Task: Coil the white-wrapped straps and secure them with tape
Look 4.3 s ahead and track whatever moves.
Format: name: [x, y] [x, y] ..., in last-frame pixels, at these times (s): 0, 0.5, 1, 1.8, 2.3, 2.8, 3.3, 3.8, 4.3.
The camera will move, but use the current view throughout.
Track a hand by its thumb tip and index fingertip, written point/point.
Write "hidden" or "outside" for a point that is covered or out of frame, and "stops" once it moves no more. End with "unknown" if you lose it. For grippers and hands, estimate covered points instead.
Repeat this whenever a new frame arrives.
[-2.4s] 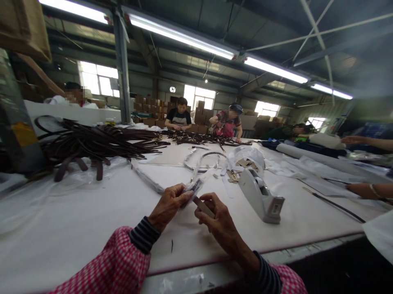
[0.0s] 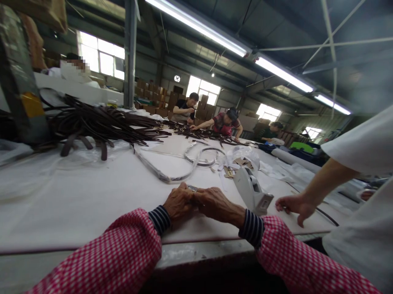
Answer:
white-wrapped strap with metal clasp: [193, 192] [197, 198] [195, 197] [192, 193] [191, 192] [191, 187] [191, 181] [192, 183] [190, 194]
piece of clear tape: hidden hidden hidden hidden hidden [271, 205] [214, 192] [199, 185] hidden
left hand: [197, 207]/[195, 206] [197, 211]/[195, 206] [194, 209]/[191, 208] [198, 198]/[192, 197] [195, 196]/[190, 195] unknown
right hand: [199, 204]/[194, 204] [209, 222]/[195, 207] [207, 226]/[195, 207] [272, 192]/[271, 196] [273, 192]/[275, 195] [271, 204]/[275, 210] [210, 189]/[214, 197] [197, 184]/[202, 192] [197, 180]/[200, 191]

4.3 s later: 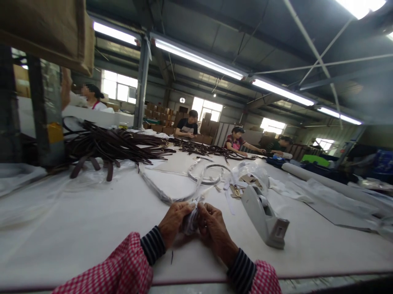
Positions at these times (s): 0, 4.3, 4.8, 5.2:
white-wrapped strap with metal clasp: [167, 200] outside outside [339, 276]
left hand: [198, 202]/[195, 215] outside [261, 277]/[254, 274] [217, 214]/[215, 221]
right hand: [200, 201]/[204, 215] outside unknown

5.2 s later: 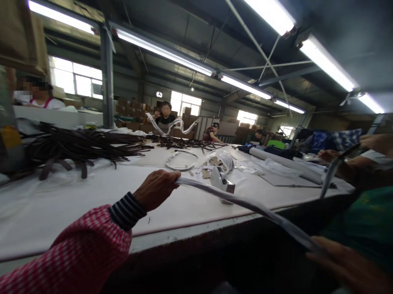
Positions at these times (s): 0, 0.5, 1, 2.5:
white-wrapped strap with metal clasp: [243, 202] [187, 223] [180, 226] [214, 249]
left hand: [176, 182]/[174, 186] [180, 233]/[173, 225] [171, 228]/[165, 246] [208, 252]/[205, 262]

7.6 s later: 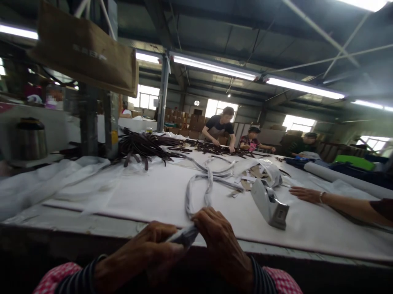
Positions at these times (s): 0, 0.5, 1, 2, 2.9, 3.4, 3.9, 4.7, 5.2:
white-wrapped strap with metal clasp: [185, 236] [159, 200] [161, 194] [157, 193] [170, 193] [210, 183] [212, 188] stops
left hand: [181, 246]/[176, 259] [153, 185]/[158, 204] [152, 180]/[160, 189] [151, 201]/[160, 194] unknown
right hand: [197, 218]/[194, 228] [170, 204]/[160, 202] [173, 198]/[169, 195] [164, 198]/[164, 197] [174, 197]/[173, 188] [233, 195]/[231, 193] [230, 189]/[228, 191] [224, 207]/[223, 211] [221, 206]/[221, 209]

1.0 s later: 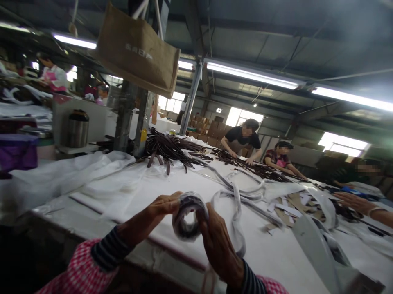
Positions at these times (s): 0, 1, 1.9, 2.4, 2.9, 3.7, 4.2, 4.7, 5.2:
white-wrapped strap with metal clasp: [189, 216] [179, 207] [194, 212] [249, 212] [245, 217] [246, 217] [247, 217] [252, 222] [285, 250]
left hand: [183, 198]/[189, 210] [171, 216]/[181, 209] unknown
right hand: [202, 225]/[196, 218] [185, 215]/[185, 213] [198, 218]/[198, 206] [270, 230]/[266, 226] [266, 221]/[264, 224] [270, 256]/[270, 263] [266, 253]/[267, 259] [262, 247]/[265, 252] outside

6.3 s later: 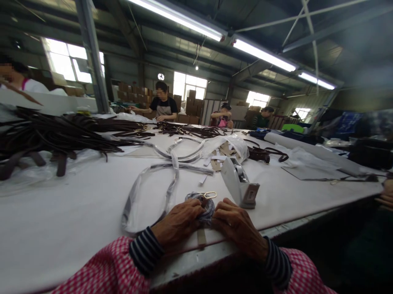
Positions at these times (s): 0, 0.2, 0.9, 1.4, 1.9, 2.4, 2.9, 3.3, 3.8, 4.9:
brown cardboard strip: [201, 236] [201, 237] [203, 238] [204, 239] [202, 238] [200, 224] [198, 217] [201, 214] [201, 214] [200, 208]
left hand: [201, 220]/[204, 222] [202, 218]/[204, 222] [196, 222]/[200, 223] [203, 222]/[203, 223] [203, 221]/[206, 218] [198, 214]/[202, 209] [201, 219]/[204, 215] [201, 219]/[201, 220] stops
right hand: [210, 219]/[216, 228] [205, 218]/[210, 230] [199, 214]/[197, 222] [200, 217]/[194, 217] [226, 255]/[214, 242] [214, 239]/[197, 235] [209, 226]/[199, 230] [206, 223]/[203, 227] [205, 213]/[203, 219] [206, 211]/[207, 214]

